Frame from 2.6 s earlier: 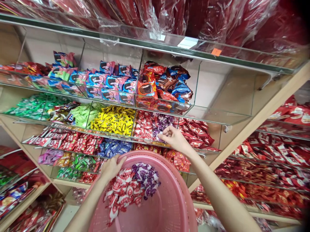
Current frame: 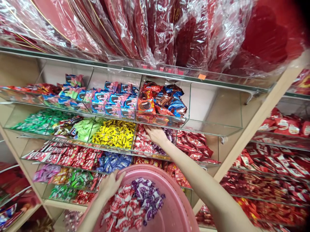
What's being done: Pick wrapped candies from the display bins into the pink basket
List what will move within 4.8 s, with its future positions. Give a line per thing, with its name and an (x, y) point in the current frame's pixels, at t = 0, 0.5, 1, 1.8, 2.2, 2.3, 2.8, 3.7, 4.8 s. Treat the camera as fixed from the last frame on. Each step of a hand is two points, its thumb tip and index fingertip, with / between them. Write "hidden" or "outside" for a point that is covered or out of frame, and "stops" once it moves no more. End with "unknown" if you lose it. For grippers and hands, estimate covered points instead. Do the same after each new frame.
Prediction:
pink plastic basket: (143, 208) (142, 208) (141, 209) (138, 213) (141, 210) (141, 209) (143, 207) (143, 216) (143, 217)
purple and white wrapped candy: hidden (158, 131) (154, 138) (151, 183) hidden hidden hidden hidden hidden
right hand: (145, 135)/(146, 127) (161, 131)/(156, 127) (155, 143)/(151, 137) (152, 182)/(154, 180) (151, 142)/(149, 139) (150, 137)/(150, 132) (146, 133)/(148, 125) (157, 203)/(157, 199) (157, 189)/(158, 188)

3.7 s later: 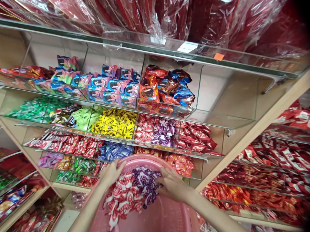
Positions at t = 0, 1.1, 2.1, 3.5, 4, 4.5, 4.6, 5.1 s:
purple and white wrapped candy: hidden hidden hidden hidden hidden hidden (164, 143) (141, 169)
right hand: (157, 191)/(157, 187) (158, 179)/(158, 177) (158, 141)/(157, 136) (158, 142)/(159, 141) unknown

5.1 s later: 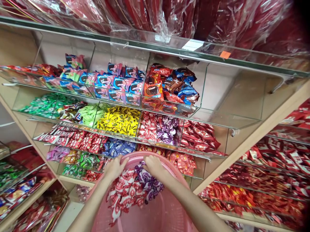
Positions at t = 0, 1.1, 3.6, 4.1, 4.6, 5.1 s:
pink plastic basket: (143, 200) outside outside outside outside (93, 221)
left hand: (128, 158)/(123, 158) (138, 177)/(133, 175) unknown
right hand: (143, 165)/(145, 160) (165, 183)/(169, 190) (89, 228)/(103, 230) (76, 211)/(89, 218) (109, 180)/(119, 185) (135, 172)/(142, 178)

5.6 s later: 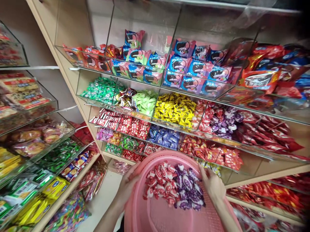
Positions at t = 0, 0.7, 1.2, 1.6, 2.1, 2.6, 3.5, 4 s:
pink plastic basket: (175, 200) (173, 205) (170, 210) (159, 201) (158, 191) (151, 188) (150, 180) (150, 181)
left hand: (140, 174)/(139, 162) (140, 173)/(140, 163) (148, 162)/(150, 162) (165, 153)/(160, 151) (157, 147)/(151, 149) (154, 145)/(148, 146) (153, 142)/(147, 144) (153, 142)/(146, 143)
right hand: (200, 166)/(202, 173) (200, 170)/(203, 176) (193, 168)/(196, 175) (175, 156)/(177, 162) (172, 149)/(172, 149) (170, 148)/(169, 149) (165, 142)/(167, 143) (169, 138)/(168, 140)

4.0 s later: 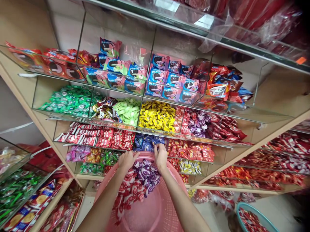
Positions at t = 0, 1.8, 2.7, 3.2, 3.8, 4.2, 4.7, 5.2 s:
pink plastic basket: (142, 198) (144, 202) (142, 204) (145, 211) (145, 209) (143, 207) (141, 201) (144, 205)
dark blue candy packet: hidden hidden hidden hidden hidden hidden (138, 145) (137, 161)
right hand: (156, 146)/(155, 148) (140, 206)/(141, 208) (149, 147)/(149, 149) (137, 218)/(135, 217) (143, 221)/(140, 218) (146, 159)/(146, 160) (139, 145)/(139, 143) (141, 155)/(142, 156)

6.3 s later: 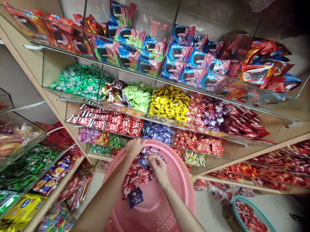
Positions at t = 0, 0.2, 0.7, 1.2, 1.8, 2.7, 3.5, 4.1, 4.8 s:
pink plastic basket: (150, 190) (150, 192) (150, 192) (149, 189) (147, 184) (148, 187) (149, 193) (149, 193) (148, 190)
dark blue candy packet: (144, 162) (145, 179) (137, 209) (137, 205) stops
dark blue candy packet: hidden hidden hidden hidden (146, 132) (151, 141) (151, 160) (149, 196) (140, 194)
right hand: (150, 159)/(149, 159) (148, 173)/(150, 168) (141, 204)/(142, 198) (150, 173)/(153, 176) (145, 133)/(144, 135) (153, 150)/(150, 149) (156, 157)/(156, 158) (149, 190)/(149, 189) (153, 162)/(154, 163)

